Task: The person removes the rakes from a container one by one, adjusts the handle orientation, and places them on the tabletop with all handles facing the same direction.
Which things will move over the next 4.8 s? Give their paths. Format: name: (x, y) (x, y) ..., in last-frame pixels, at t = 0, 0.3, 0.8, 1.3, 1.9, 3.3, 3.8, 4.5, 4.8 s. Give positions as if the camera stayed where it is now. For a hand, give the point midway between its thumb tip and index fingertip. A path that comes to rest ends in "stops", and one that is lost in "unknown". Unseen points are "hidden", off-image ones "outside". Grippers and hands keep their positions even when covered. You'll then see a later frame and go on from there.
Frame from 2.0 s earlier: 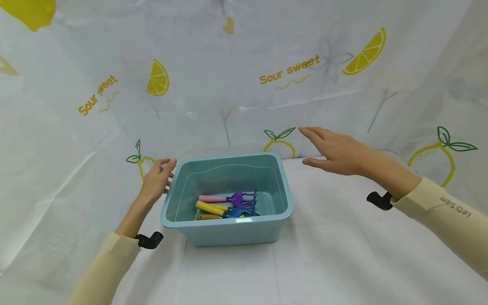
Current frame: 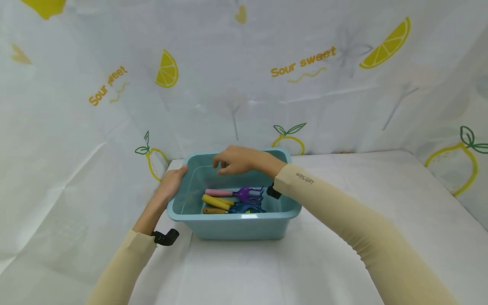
blue hand rake with yellow handle: (231, 208) (231, 208) (231, 208) (231, 208) (232, 209) (229, 195) (229, 192) (230, 187) (232, 183)
right hand: (220, 173) (220, 179) (220, 189) (218, 200) (220, 206) (207, 190) (208, 189) (211, 185) (212, 180)

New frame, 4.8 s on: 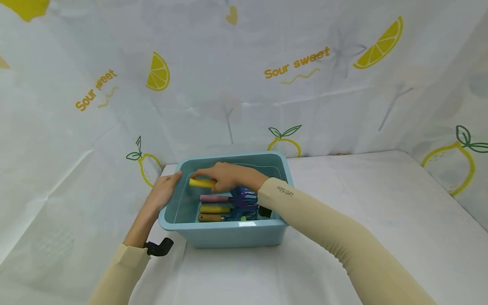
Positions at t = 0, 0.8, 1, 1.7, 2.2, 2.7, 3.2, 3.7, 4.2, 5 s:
blue hand rake with yellow handle: (226, 187) (228, 184) (228, 183) (230, 177) (236, 170) (248, 164) (273, 154) (295, 151) (308, 149) (327, 154)
right hand: (206, 185) (208, 184) (208, 184) (211, 178) (215, 172) (226, 163) (252, 151) (273, 149) (287, 147) (310, 151)

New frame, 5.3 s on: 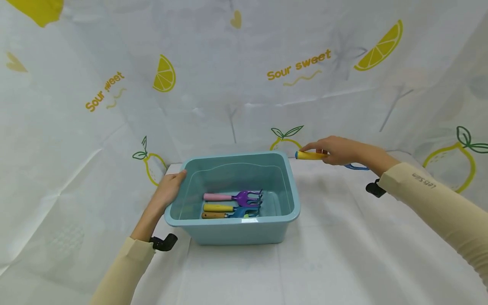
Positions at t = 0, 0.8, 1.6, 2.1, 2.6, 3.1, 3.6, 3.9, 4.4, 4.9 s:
blue hand rake with yellow handle: (333, 158) (334, 176) (333, 183) stops
right hand: (318, 156) (322, 177) (320, 184) (319, 185) (318, 177) (310, 163) (292, 154) (275, 154) (240, 156) (216, 164)

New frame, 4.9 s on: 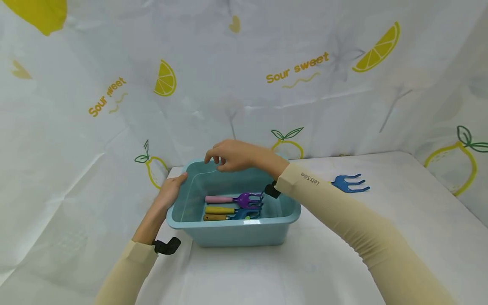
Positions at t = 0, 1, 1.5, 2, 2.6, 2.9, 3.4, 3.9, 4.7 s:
right hand: (216, 167) (214, 192) (217, 196) (218, 203) (220, 210) (221, 212) (220, 214) (220, 212) (217, 206)

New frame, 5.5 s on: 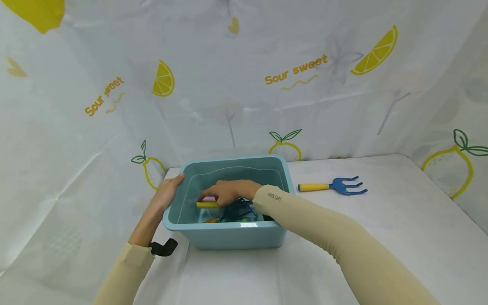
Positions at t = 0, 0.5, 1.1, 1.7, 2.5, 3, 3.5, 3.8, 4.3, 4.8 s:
blue hand rake with yellow handle: (230, 205) (225, 202) (224, 197) (224, 195) (222, 200) (221, 195) (228, 185) (234, 177) (263, 160) (293, 156)
right hand: (213, 203) (211, 199) (205, 194) (202, 195) (208, 190) (205, 191) (212, 183) (217, 174) (242, 160) (273, 156)

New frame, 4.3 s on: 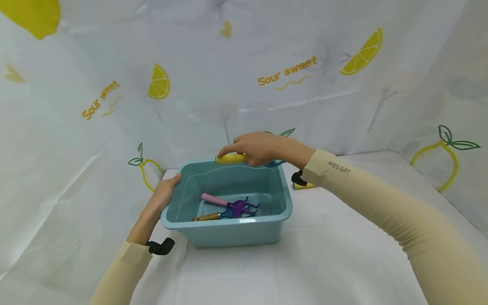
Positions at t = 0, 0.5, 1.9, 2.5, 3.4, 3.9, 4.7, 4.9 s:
blue hand rake with yellow handle: (256, 158) (286, 154) (338, 189) (338, 202) stops
right hand: (237, 159) (267, 155) (327, 191) (328, 203) (325, 207) (325, 207) (325, 207) (325, 201)

